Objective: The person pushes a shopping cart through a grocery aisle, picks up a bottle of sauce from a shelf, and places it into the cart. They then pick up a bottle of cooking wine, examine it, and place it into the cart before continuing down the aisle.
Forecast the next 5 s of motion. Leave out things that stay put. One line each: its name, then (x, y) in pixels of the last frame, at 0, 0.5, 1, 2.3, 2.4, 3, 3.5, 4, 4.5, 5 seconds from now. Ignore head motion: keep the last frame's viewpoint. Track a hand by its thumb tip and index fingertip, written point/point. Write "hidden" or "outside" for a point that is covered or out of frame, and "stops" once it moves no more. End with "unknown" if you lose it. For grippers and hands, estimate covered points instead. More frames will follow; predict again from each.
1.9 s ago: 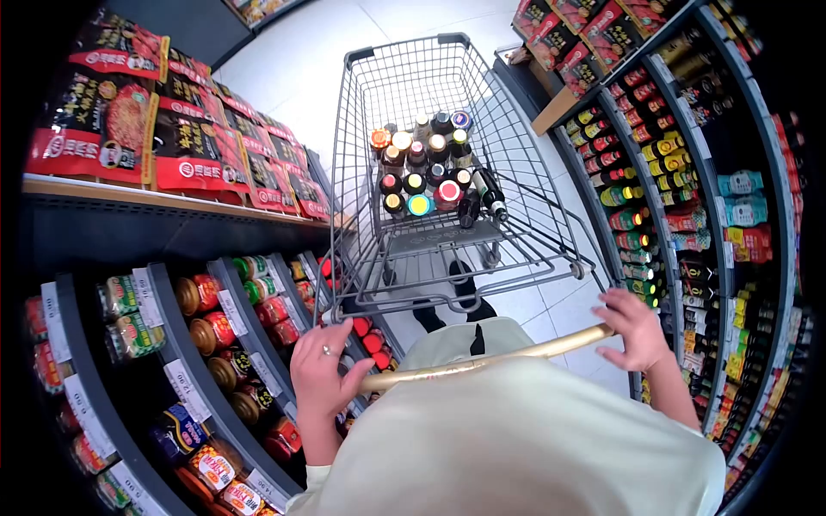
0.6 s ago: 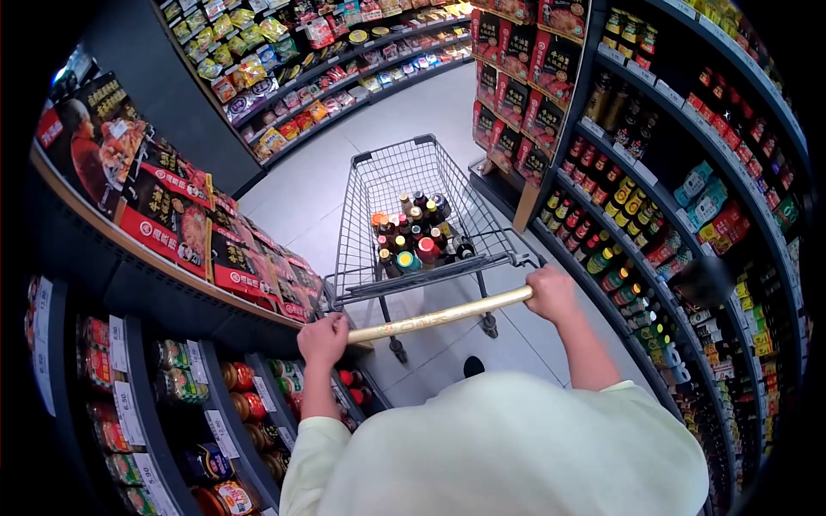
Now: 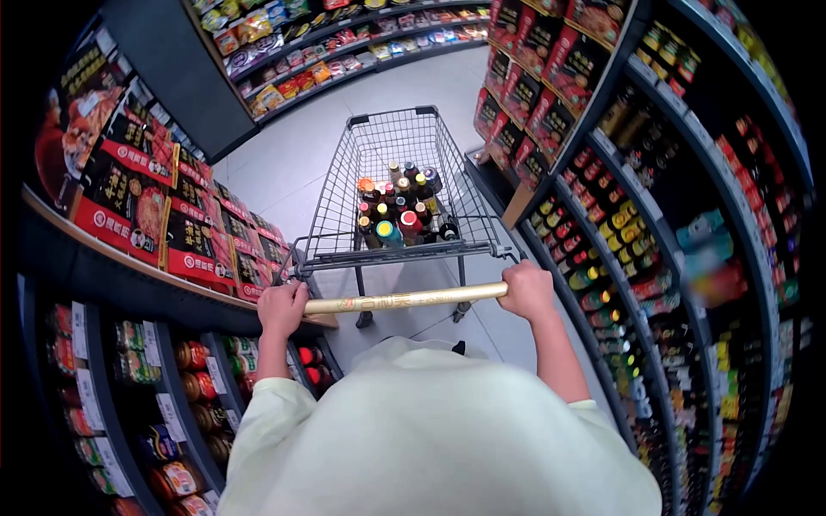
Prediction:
metal shopping cart: (400, 209) (386, 166) (365, 131) (334, 65) (332, 61) (327, 45) (340, 32) (344, 24) (349, 22) (332, 22)
left hand: (304, 285)/(301, 289) (337, 264)/(325, 268) (343, 223)/(346, 218) (286, 120)/(288, 116) (284, 113)/(288, 108) (283, 80)/(287, 77) (292, 61)/(297, 59) (300, 48)/(302, 47) (303, 47)/(306, 45) (295, 42)/(297, 41)
right hand: (504, 293)/(509, 288) (519, 228)/(522, 224) (513, 167)/(511, 165) (409, 85)/(410, 84) (404, 81)/(405, 80) (381, 65)/(381, 63) (375, 53)/(375, 51) (364, 47)/(364, 45) (353, 48)/(355, 47) (326, 51)/(326, 50)

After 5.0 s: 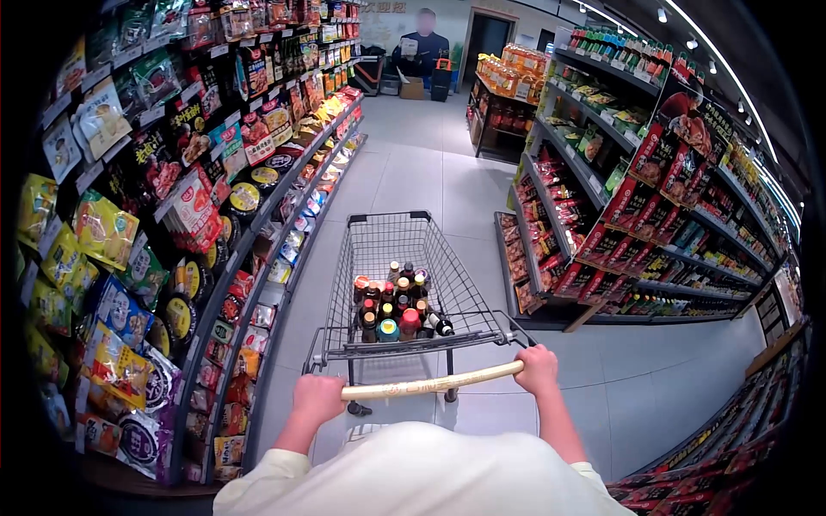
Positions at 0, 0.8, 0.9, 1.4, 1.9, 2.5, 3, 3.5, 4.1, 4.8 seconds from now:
metal shopping cart: (400, 303) (360, 313) (356, 311) (343, 334) (318, 367) (351, 348) (394, 337) (488, 360) (576, 348) (647, 332)
left hand: (344, 399)/(339, 393) (262, 382)/(266, 378) (254, 376)/(261, 373) (237, 357)/(243, 354) (242, 328)/(245, 328) (269, 303)/(277, 306) (318, 291)/(323, 291) (380, 307)/(389, 303) (483, 318)/(491, 316) (586, 313)/(592, 310)
right hand: (518, 367)/(518, 366) (445, 444)/(445, 443) (428, 453)/(430, 458) (364, 494)/(364, 488) (302, 496)/(308, 491) (283, 466)/(291, 466) (318, 455)/(324, 460) (386, 476)/(402, 482) (526, 476)/(535, 478) (628, 437)/(633, 439)

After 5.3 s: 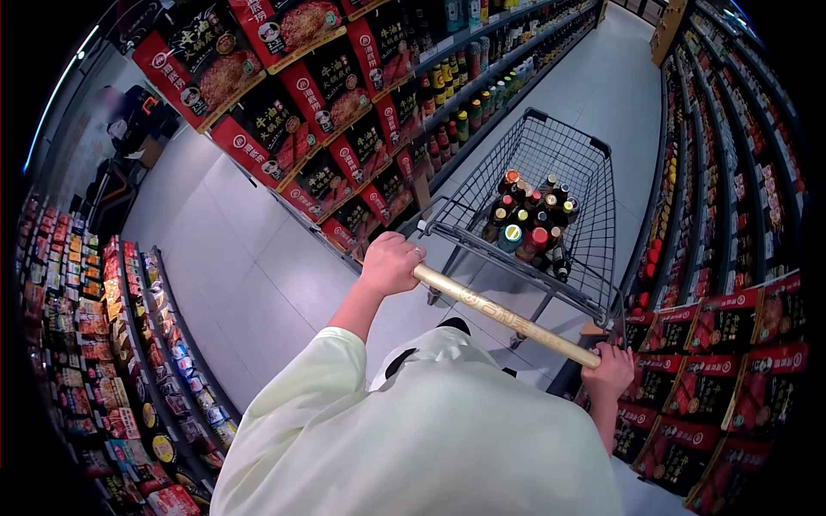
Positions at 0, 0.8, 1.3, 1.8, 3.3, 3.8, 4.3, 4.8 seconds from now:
metal shopping cart: (532, 219) (553, 126) (568, 92) (566, 79) (571, 68) (570, 77) (557, 58) (568, 60)
left hand: (419, 264)/(416, 261) (480, 127)/(482, 124) (497, 77)/(501, 77) (507, 58)/(512, 58) (507, 47)/(512, 45) (513, 52)/(518, 51) (514, 48)/(517, 46) (471, 43)/(456, 32)
right hand: (592, 355)/(599, 349) (626, 216)/(628, 210) (620, 157)/(622, 152) (615, 128)/(616, 126) (609, 106)/(614, 104) (615, 116)/(619, 115) (554, 39)/(553, 33) (473, 17)/(469, 15)

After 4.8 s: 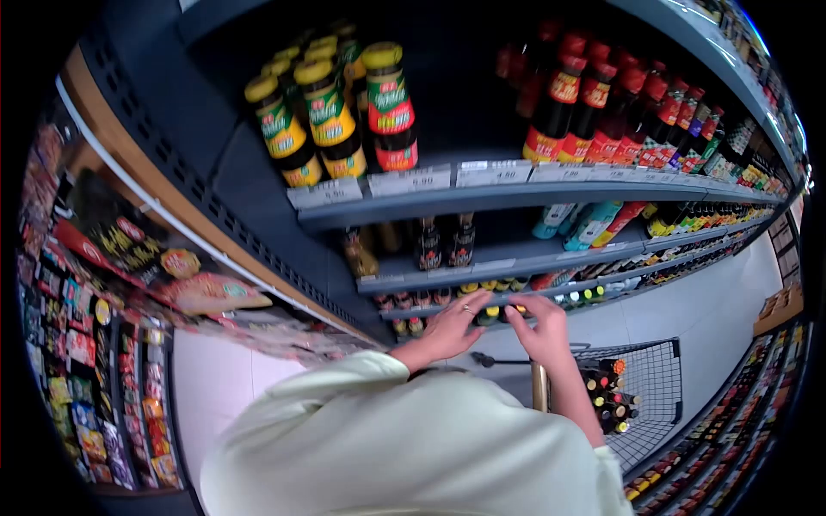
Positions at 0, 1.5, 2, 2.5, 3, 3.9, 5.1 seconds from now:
metal shopping cart: (613, 400) (613, 400) (613, 400) (622, 419) (627, 399) (626, 389) (629, 392)
dark sauce bottle with gold cap: (462, 243) (566, 286) (661, 400) (652, 449) (661, 381) (633, 378) (666, 373)
left hand: (482, 332)/(487, 294) (532, 308)/(541, 258) (622, 402)/(652, 372) (574, 419)/(592, 407) (574, 416)/(585, 412) (575, 415)/(587, 409) (565, 390)/(558, 373)
right hand: (508, 313)/(513, 299) (602, 279)/(599, 278) (686, 406)/(690, 401) (664, 444)/(663, 450) (669, 377)/(670, 388) (636, 373)/(643, 383) outside

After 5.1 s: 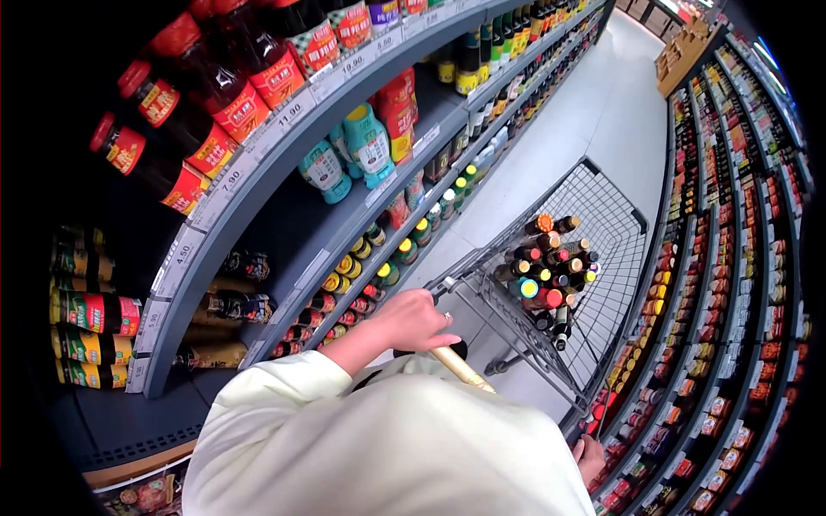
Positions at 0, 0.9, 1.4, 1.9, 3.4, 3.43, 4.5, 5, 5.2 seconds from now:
metal shopping cart: (549, 273) (589, 265) (593, 239) (597, 199) (620, 140) (619, 139) (612, 120) (617, 113) (617, 106)
left hand: (453, 344)/(438, 327) (485, 301)/(470, 294) (512, 261)/(493, 259) (540, 224)/(522, 223) (592, 138)/(579, 141) (592, 136)/(579, 140) (586, 112)/(583, 112) (586, 104)/(584, 104) (586, 101)/(586, 100)
right hand: (581, 443)/(583, 440) (625, 412)/(625, 408) (638, 372)/(639, 369) (652, 330)/(652, 329) (672, 255)/(676, 245) (673, 253)/(677, 242) (668, 203)/(670, 198) (664, 183)/(665, 176) (648, 144)/(650, 135)

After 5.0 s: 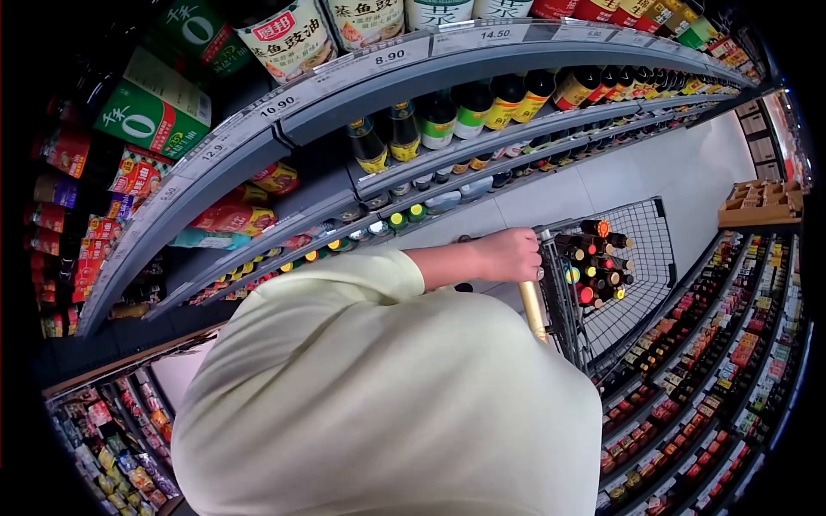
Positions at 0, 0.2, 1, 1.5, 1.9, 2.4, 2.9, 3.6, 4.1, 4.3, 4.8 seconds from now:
metal shopping cart: (601, 277) (603, 276) (609, 267) (609, 267) (609, 267) (609, 267) (609, 267) (609, 267) (609, 267) (609, 267) (626, 296)
cooking wine bottle with yellow label and cap: (503, 103) (503, 103) (503, 103) (503, 103) (503, 103) (505, 105) (510, 104) (615, 254) (664, 298) (667, 303) (662, 329)
left hand: (527, 272)/(523, 271) (525, 273)/(524, 273) (487, 265)/(504, 242) (461, 251)/(469, 209) (478, 206)/(479, 166) (494, 160)/(474, 119) (503, 161)/(480, 120) (562, 251)/(586, 201) (611, 322)/(639, 280) (621, 322)/(648, 284) (592, 323)/(600, 303)
right hand: (568, 400)/(580, 394) (582, 361)/(597, 354) (522, 267)/(517, 250) (509, 228)/(506, 213) (524, 101)/(538, 86) (515, 66)/(536, 59) (510, 73)/(532, 65) (663, 262)/(667, 253) (712, 307)/(703, 298) (707, 313)/(702, 306) (681, 323)/(678, 329)

